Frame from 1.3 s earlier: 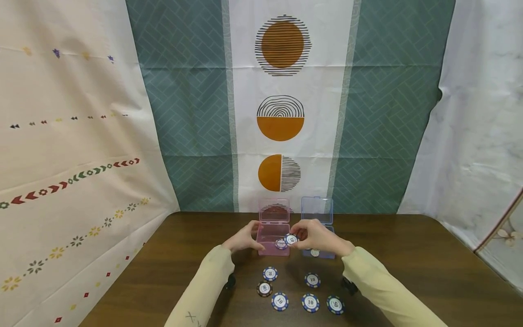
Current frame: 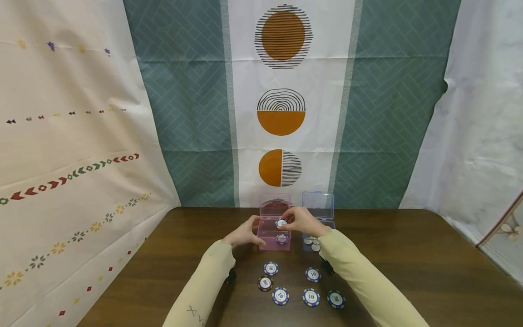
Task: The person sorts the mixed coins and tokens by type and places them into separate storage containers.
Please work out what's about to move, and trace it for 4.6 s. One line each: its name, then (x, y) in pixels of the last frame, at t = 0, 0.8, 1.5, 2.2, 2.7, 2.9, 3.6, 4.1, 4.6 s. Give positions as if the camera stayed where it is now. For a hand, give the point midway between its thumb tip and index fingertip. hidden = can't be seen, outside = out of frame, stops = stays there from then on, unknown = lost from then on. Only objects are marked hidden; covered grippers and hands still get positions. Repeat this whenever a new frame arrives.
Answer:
blue and white poker chip: (281, 223) (282, 240) stops
right hand: (278, 225) (284, 221) (296, 229) (303, 246) (309, 257) (309, 261) (310, 270) stops

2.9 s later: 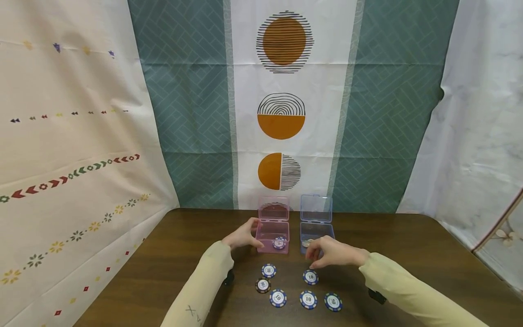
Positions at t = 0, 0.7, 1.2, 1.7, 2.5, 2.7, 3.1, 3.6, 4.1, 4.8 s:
blue and white poker chip: (311, 276) (310, 277) (311, 275) (310, 273) (302, 255) (300, 249) (294, 240) (287, 229) (286, 220) (279, 236)
right hand: (307, 264) (307, 273) (308, 276) (307, 274) (300, 258) (298, 252) (293, 243) (286, 231) (284, 223) (277, 218)

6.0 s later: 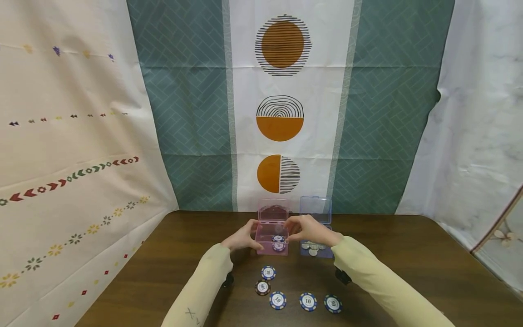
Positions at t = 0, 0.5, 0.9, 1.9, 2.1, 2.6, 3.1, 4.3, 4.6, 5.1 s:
green and blue poker chip: (333, 304) (333, 304) (333, 304) (333, 304) (333, 304) (332, 302) (328, 295) (315, 273) (309, 262) (298, 246)
right hand: (283, 236) (294, 250) (304, 259) (325, 294) (327, 297) (330, 301) (325, 297) (312, 274) (306, 264) (296, 249)

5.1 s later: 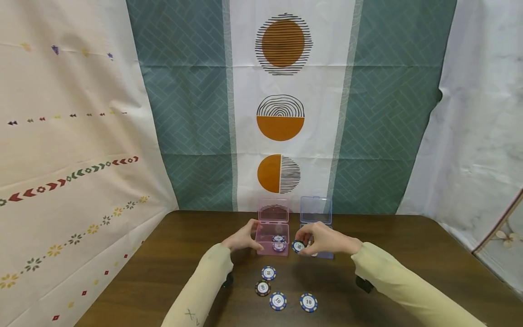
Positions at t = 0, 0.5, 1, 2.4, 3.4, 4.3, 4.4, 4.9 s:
green and blue poker chip: (298, 246) (288, 234) (278, 225) (266, 240) stops
right hand: (296, 249) (285, 235) (275, 227) (269, 221) (272, 238) (269, 259) (269, 262) (268, 268)

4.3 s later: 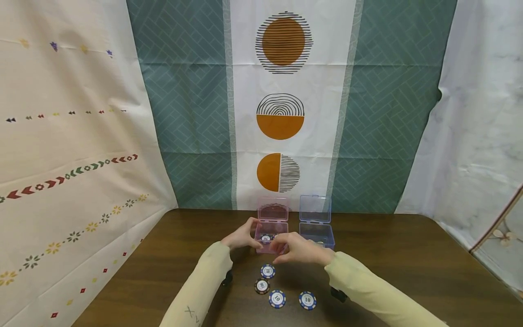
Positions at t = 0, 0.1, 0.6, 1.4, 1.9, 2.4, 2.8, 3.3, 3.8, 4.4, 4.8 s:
blue and white poker chip: (268, 272) (268, 272) (268, 272) (267, 271) (267, 271) (268, 270) (270, 270) (274, 258) (279, 247) (280, 235) (275, 231)
right hand: (269, 258) (269, 260) (267, 266) (265, 270) (264, 271) (266, 272) (268, 271) (271, 261) (277, 248) (278, 237) (273, 233)

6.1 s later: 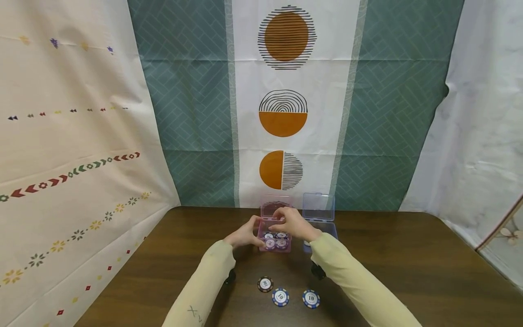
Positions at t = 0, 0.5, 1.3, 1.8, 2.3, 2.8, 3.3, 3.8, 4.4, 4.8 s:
right hand: (269, 224) (269, 227) (272, 243) (271, 257) (270, 269) (266, 276) (263, 282) stops

